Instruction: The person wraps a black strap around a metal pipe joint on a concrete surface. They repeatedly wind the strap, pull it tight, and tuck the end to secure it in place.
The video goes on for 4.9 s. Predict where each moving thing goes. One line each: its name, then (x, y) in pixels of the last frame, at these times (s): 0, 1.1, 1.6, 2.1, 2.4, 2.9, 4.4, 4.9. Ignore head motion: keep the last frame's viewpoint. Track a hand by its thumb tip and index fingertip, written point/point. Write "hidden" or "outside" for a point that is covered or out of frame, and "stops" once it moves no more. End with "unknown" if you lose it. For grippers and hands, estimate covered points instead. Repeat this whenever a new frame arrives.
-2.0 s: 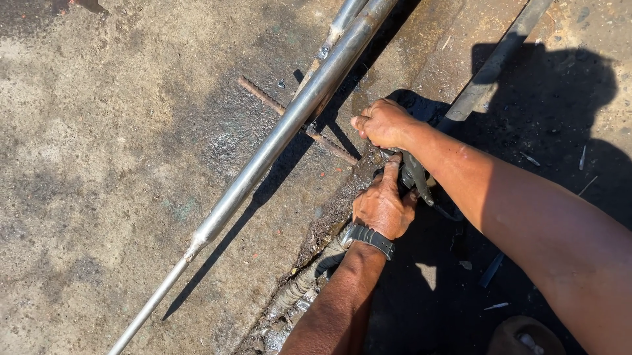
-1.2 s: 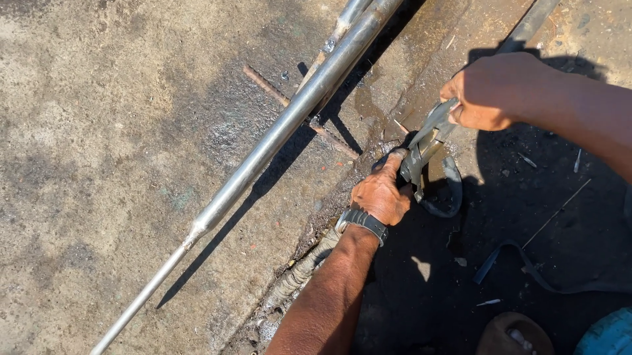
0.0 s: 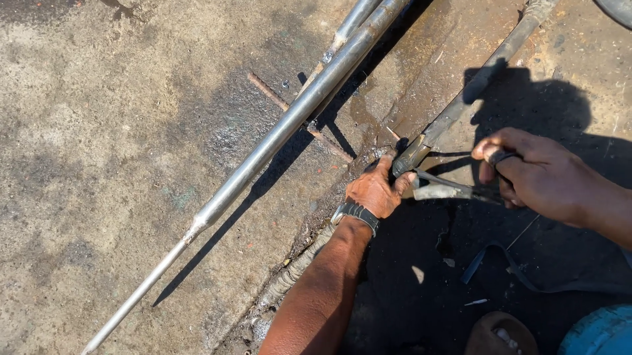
black rubber strap: (454, 184) (406, 168) (419, 112) (457, 93) (417, 80) (446, 185) (431, 75) (392, 80)
gray wrapped pipe: (431, 135) (439, 121) (423, 153) (430, 141) (426, 136) stops
left hand: (412, 173)/(394, 154) (408, 185)/(391, 155) (409, 186)/(399, 164) (406, 184)/(399, 167) (401, 183)/(395, 166) (405, 177)/(397, 162) (407, 180)/(400, 162) (408, 174)/(399, 157)
right hand: (497, 156)/(475, 147) (372, 140)/(371, 147) (428, 94)/(431, 101) (493, 70)/(501, 80) (418, 179)/(409, 149) (486, 222)/(477, 234) (487, 64)/(478, 58) (409, 166)/(408, 163)

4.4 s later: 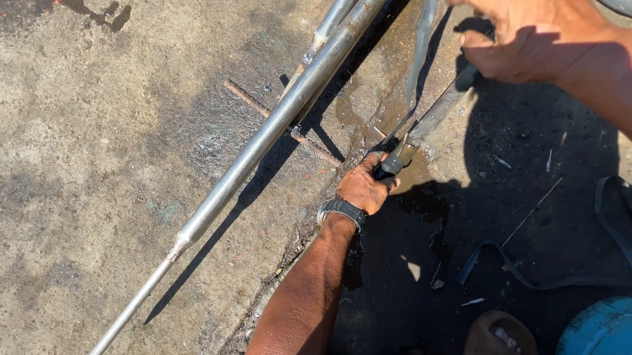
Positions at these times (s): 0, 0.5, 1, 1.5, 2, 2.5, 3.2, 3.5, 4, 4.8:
black rubber strap: (417, 74) (378, 81) (422, 182) (403, 173) (421, 138) (388, 91) (416, 181) (419, 174) (392, 165) (386, 169)
short black rubber strip: hidden hidden hidden hidden hidden hidden hidden hidden (451, 126) (439, 116)
gray wrapped pipe: (417, 136) (415, 133) (418, 135) (432, 113) (413, 149) (416, 131) (411, 136) stops
right hand: (472, 61)/(464, 55) (400, 167)/(398, 164) (441, 199)/(452, 220) (363, 140)/(368, 148) (436, 133)/(445, 124) (454, 138)/(450, 137) (437, 199)/(443, 216) (454, 180)/(470, 205) (501, 144)/(501, 135) (399, 167)/(401, 149)

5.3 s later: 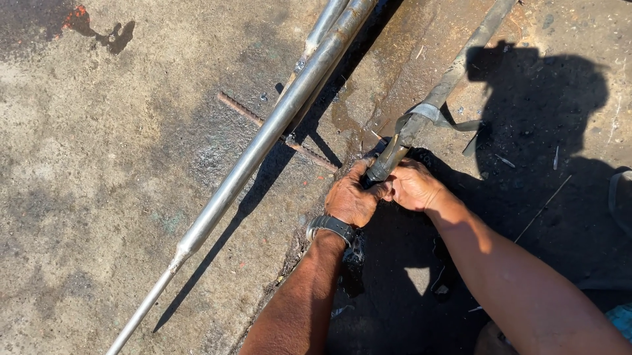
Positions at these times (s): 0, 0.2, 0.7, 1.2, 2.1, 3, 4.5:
black rubber strap: (378, 172) (375, 171) (423, 191) (390, 171) (391, 171) (383, 171) (436, 192)
gray wrapped pipe: (405, 138) (399, 138) (409, 142) (419, 127) (412, 142) (406, 141) (411, 142)
right hand: (377, 173)/(371, 169) (380, 178)/(375, 174) (458, 211)/(455, 217) (362, 138)/(365, 148) (447, 171)/(442, 177) (402, 167)/(400, 173) (493, 223)/(485, 236)

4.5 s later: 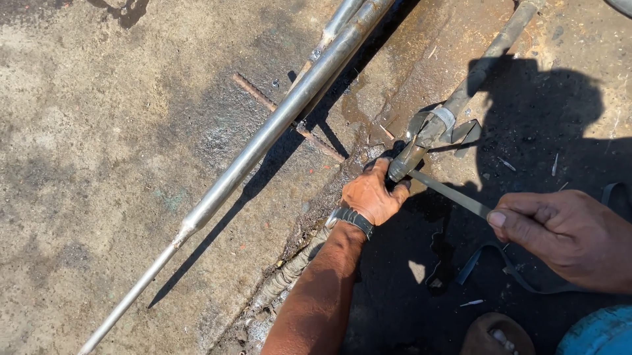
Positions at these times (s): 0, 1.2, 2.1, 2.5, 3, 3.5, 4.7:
black rubber strap: (444, 191) (436, 182) (394, 156) (386, 156) (383, 159) (379, 159) (380, 173)
gray wrapped pipe: (423, 140) (420, 140) (452, 99) (419, 135) (418, 138) (418, 141) (411, 142)
left hand: (407, 182)/(387, 164) (420, 158)/(391, 176) (406, 158)/(388, 170) (402, 158)/(393, 167) (402, 161)/(394, 163) (409, 160)/(397, 161) (400, 174)/(392, 168)
right hand: (500, 225)/(490, 237) (475, 202)/(458, 202) (386, 133)/(400, 148) (385, 163)/(385, 130) (379, 152)/(362, 133) (378, 155)/(360, 138) (384, 185)/(388, 187)

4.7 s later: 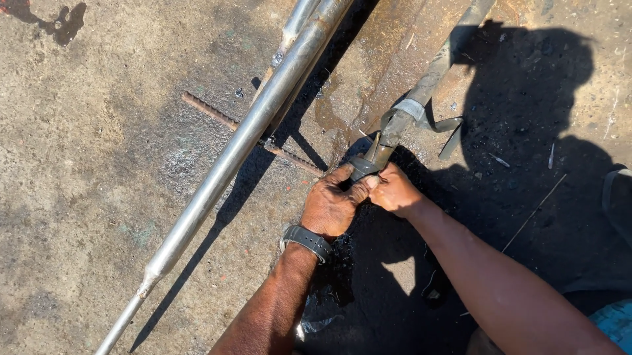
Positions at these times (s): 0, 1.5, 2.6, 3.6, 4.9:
black rubber strap: (362, 167) (377, 174) (378, 160) (367, 153) (355, 160)
gray wrapped pipe: (390, 134) (397, 141) (391, 135) (377, 124) (375, 127)
left hand: (381, 170)/(373, 163) (382, 179)/(383, 173) (371, 161)/(365, 164) (363, 151)/(355, 160) (356, 163)/(362, 155)
right hand: (370, 177)/(374, 178) (386, 180)/(392, 192) (372, 180)/(375, 168) (355, 182)/(363, 161) (362, 172)/(362, 162)

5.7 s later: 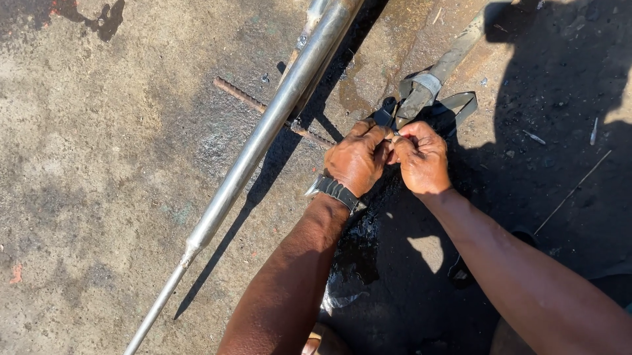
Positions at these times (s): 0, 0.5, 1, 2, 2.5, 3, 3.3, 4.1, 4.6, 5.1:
black rubber strap: (391, 135) (385, 138) (400, 147) (337, 209) (337, 209) (380, 159) (393, 145) (380, 177) (377, 180) (390, 160)
short black rubber strip: (429, 84) (429, 84) (432, 89) (454, 107) (395, 108) (507, 135) (563, 149) (451, 184) (421, 186) (407, 167)
gray wrapped pipe: (409, 108) (405, 110) (417, 120) (399, 129) (399, 129) (406, 120) (415, 115) (414, 132) stops
left hand: (388, 147)/(390, 133) (382, 146)/(375, 143) (398, 155)/(397, 155) (373, 89)/(363, 102) (234, 108)/(234, 114) (398, 171)/(379, 154) (402, 161)/(378, 135) (388, 156)/(395, 153) (392, 155)/(387, 144) (400, 158)/(388, 141)
right hand: (396, 137)/(396, 138) (395, 139)/(398, 139) (450, 109)/(462, 90) (520, 90)/(476, 69) (566, 82)/(548, 83) unknown

